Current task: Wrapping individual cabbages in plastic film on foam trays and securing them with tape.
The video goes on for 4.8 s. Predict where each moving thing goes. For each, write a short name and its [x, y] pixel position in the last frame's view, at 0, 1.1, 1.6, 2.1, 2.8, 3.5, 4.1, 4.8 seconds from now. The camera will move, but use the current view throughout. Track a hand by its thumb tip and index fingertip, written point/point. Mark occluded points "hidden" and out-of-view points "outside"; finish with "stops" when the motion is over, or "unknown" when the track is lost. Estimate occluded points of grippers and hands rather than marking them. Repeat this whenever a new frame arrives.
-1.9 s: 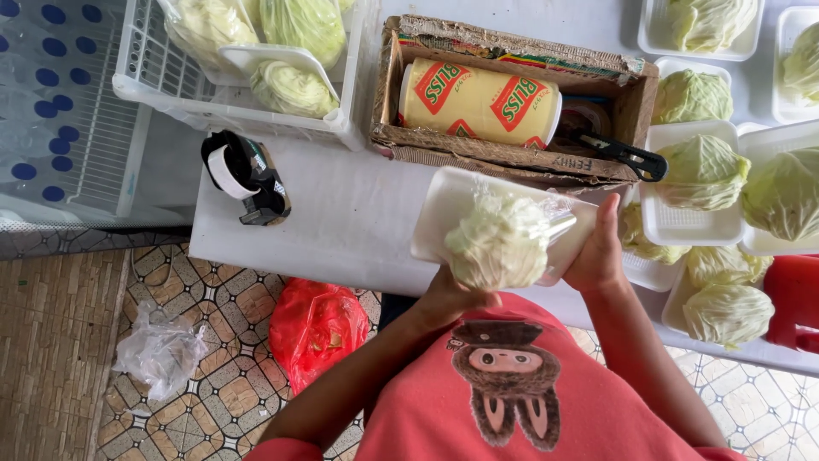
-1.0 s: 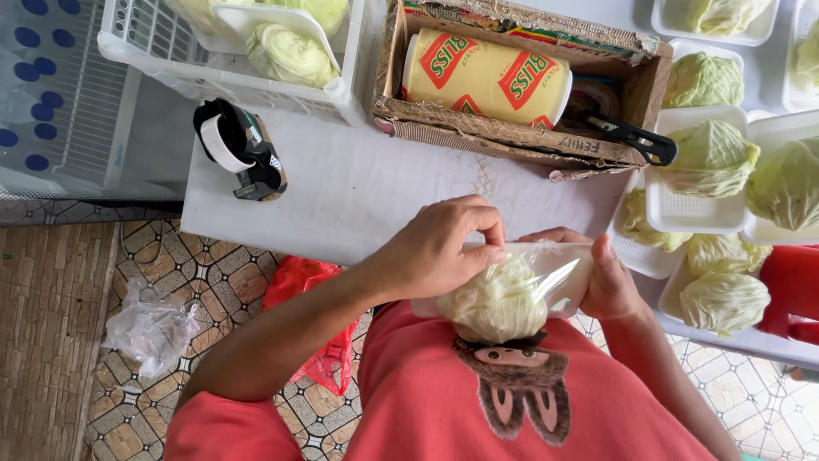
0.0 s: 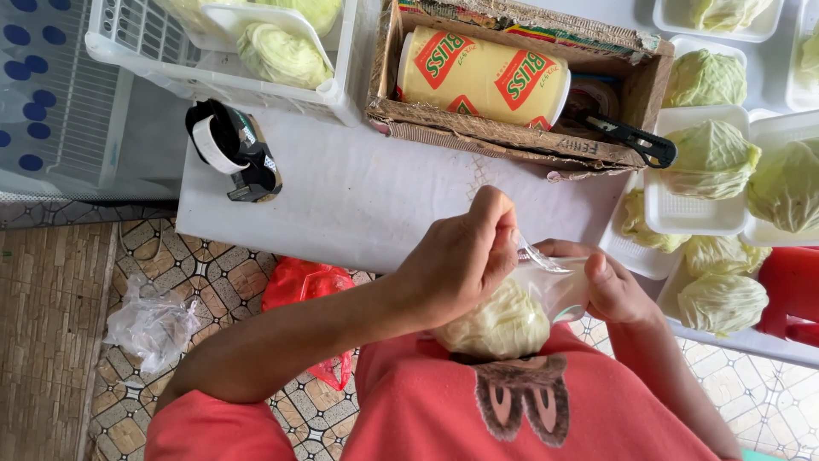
film-wrapped cabbage on white foam tray: [504, 305] [500, 315] [491, 312] [500, 311] [501, 313] [502, 324] stops
left hand: [511, 240]/[502, 239] [514, 205]/[506, 225] [523, 278]/[509, 294] [509, 264]/[509, 281] [445, 282]/[440, 281] [447, 265]/[440, 271] [453, 259]/[442, 266] [481, 255]/[457, 256]
right hand: [599, 256]/[539, 254] [629, 308]/[519, 275] [602, 278]/[538, 275] [633, 285]/[522, 266] [625, 290]/[524, 275] [636, 301]/[544, 325] [638, 314]/[526, 286] [642, 312]/[527, 287]

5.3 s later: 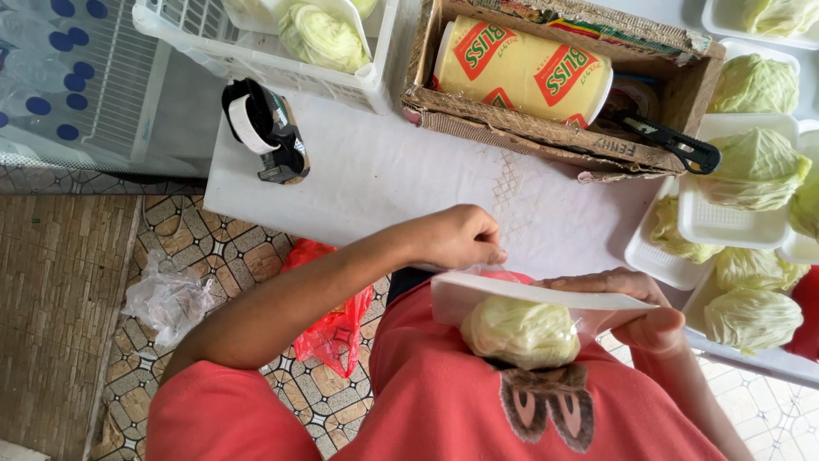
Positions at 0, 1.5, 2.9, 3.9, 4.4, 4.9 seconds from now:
film-wrapped cabbage on white foam tray: [531, 318] [530, 300] [400, 186] stops
left hand: [505, 258]/[480, 260] [442, 243]/[502, 257] [369, 165]/[387, 178] [320, 206]/[315, 211] [294, 180]/[285, 168] [288, 182]/[286, 172]
right hand: [682, 318]/[557, 287] [664, 273]/[557, 259] [404, 247]/[380, 207] [320, 224]/[324, 223] [279, 154]/[296, 156] [271, 179]/[275, 189]

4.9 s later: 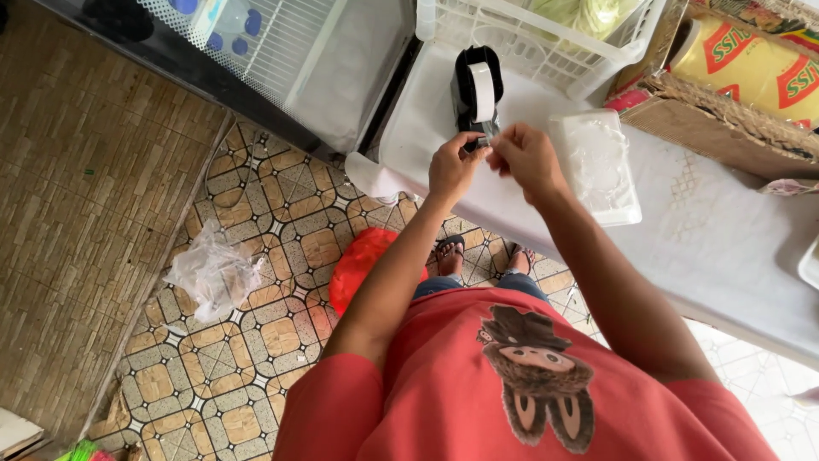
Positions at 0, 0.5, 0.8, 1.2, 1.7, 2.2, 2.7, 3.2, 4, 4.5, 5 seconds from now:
strip of clear tape: [490, 145] [497, 196] [488, 191] [494, 189] [493, 188] [552, 172] [569, 161] [581, 157] [579, 158] hidden hidden
left hand: [490, 148]/[484, 139] [493, 147]/[486, 136] [479, 157]/[473, 149] [498, 145]/[498, 146] [496, 155]/[493, 155] [551, 150]/[549, 138] [560, 128]/[557, 122] [578, 123]/[577, 118] [574, 116]/[578, 112] [574, 110]/[583, 105] [576, 112]/[585, 104]
right hand: [494, 138]/[495, 149] [509, 215]/[506, 222] [500, 216]/[497, 222] [500, 213]/[497, 218] [499, 215]/[497, 218] [564, 211]/[563, 204] [579, 198]/[590, 194] [584, 195]/[597, 191] [586, 197]/[606, 203] [538, 160]/[579, 121] [567, 264]/[599, 224]

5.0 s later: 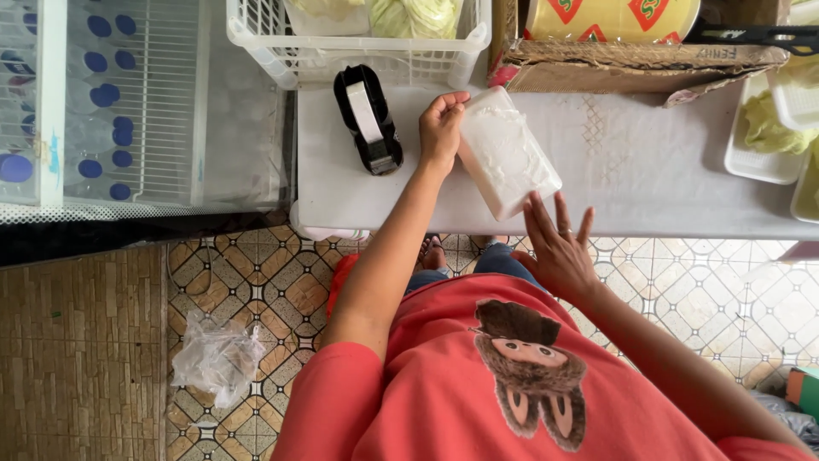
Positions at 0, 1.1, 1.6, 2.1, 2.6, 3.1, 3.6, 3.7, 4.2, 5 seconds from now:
strip of clear tape: hidden hidden [386, 180] [404, 221] [405, 211] [409, 209] [439, 204] [461, 188] [520, 154] [515, 138]
left hand: [461, 106]/[467, 94] [389, 167]/[368, 154] [392, 166]/[379, 159] [392, 165]/[378, 159] [389, 167]/[395, 167] [392, 173]/[394, 175] [420, 183]/[416, 174] [441, 175]/[434, 163] [491, 122]/[488, 121] [489, 108]/[486, 105]
right hand: [510, 255]/[525, 206] [384, 142]/[388, 147] [393, 183]/[392, 193] [417, 245]/[417, 254] [414, 243]/[414, 250] [422, 240]/[422, 245] [469, 236]/[464, 236] [489, 236]/[484, 217] [546, 188]/[552, 184] [538, 173]/[550, 167]

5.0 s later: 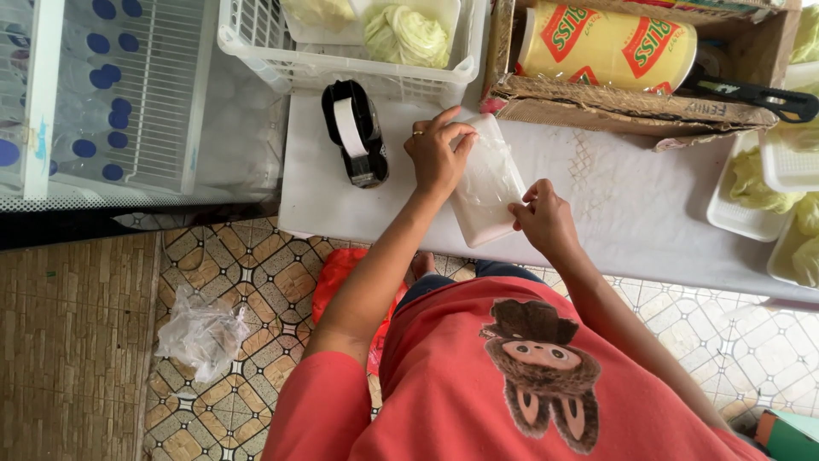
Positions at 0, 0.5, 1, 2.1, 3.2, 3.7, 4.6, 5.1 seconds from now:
left hand: [473, 137]/[470, 134] [476, 135]/[472, 120] [474, 117]/[469, 120] [478, 115]/[472, 120] [377, 182]/[365, 171] [375, 180]/[367, 169] [355, 189]/[374, 187] [372, 182]/[377, 184]
right hand: [514, 207]/[527, 203] [517, 203]/[542, 212] [531, 225]/[526, 215] [536, 275]/[532, 246] [368, 164]/[366, 165] [376, 238]/[376, 248] [389, 258]/[388, 262] [387, 253]/[385, 257]

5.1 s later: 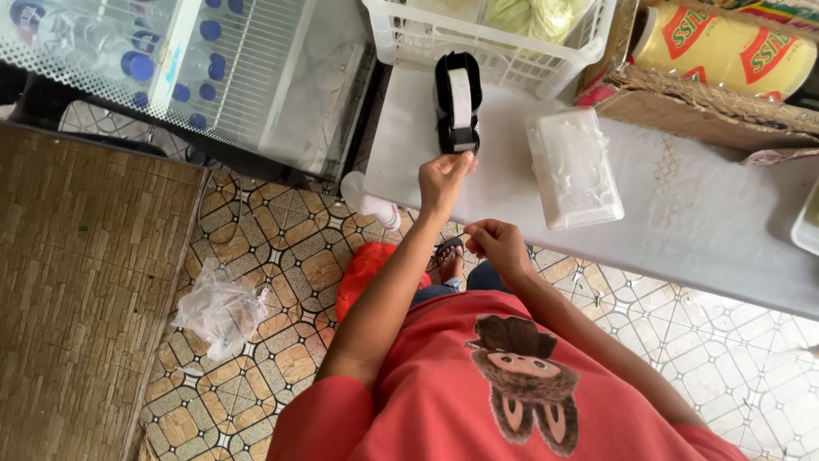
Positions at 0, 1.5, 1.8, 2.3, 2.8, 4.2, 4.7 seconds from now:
strip of clear tape: [467, 195] [612, 167] [615, 161] [609, 159] [605, 157] hidden hidden
left hand: [473, 152]/[472, 157] [607, 124]/[604, 129] [608, 118]/[607, 118] [602, 120]/[602, 121] [603, 120]/[608, 116] [593, 108]/[578, 109] [598, 114]/[576, 113]
right hand: [469, 228]/[464, 233] [620, 204]/[621, 200] [630, 194]/[632, 191] [618, 190]/[623, 190] [608, 190]/[612, 189] [586, 147]/[616, 102] [604, 223]/[615, 172]

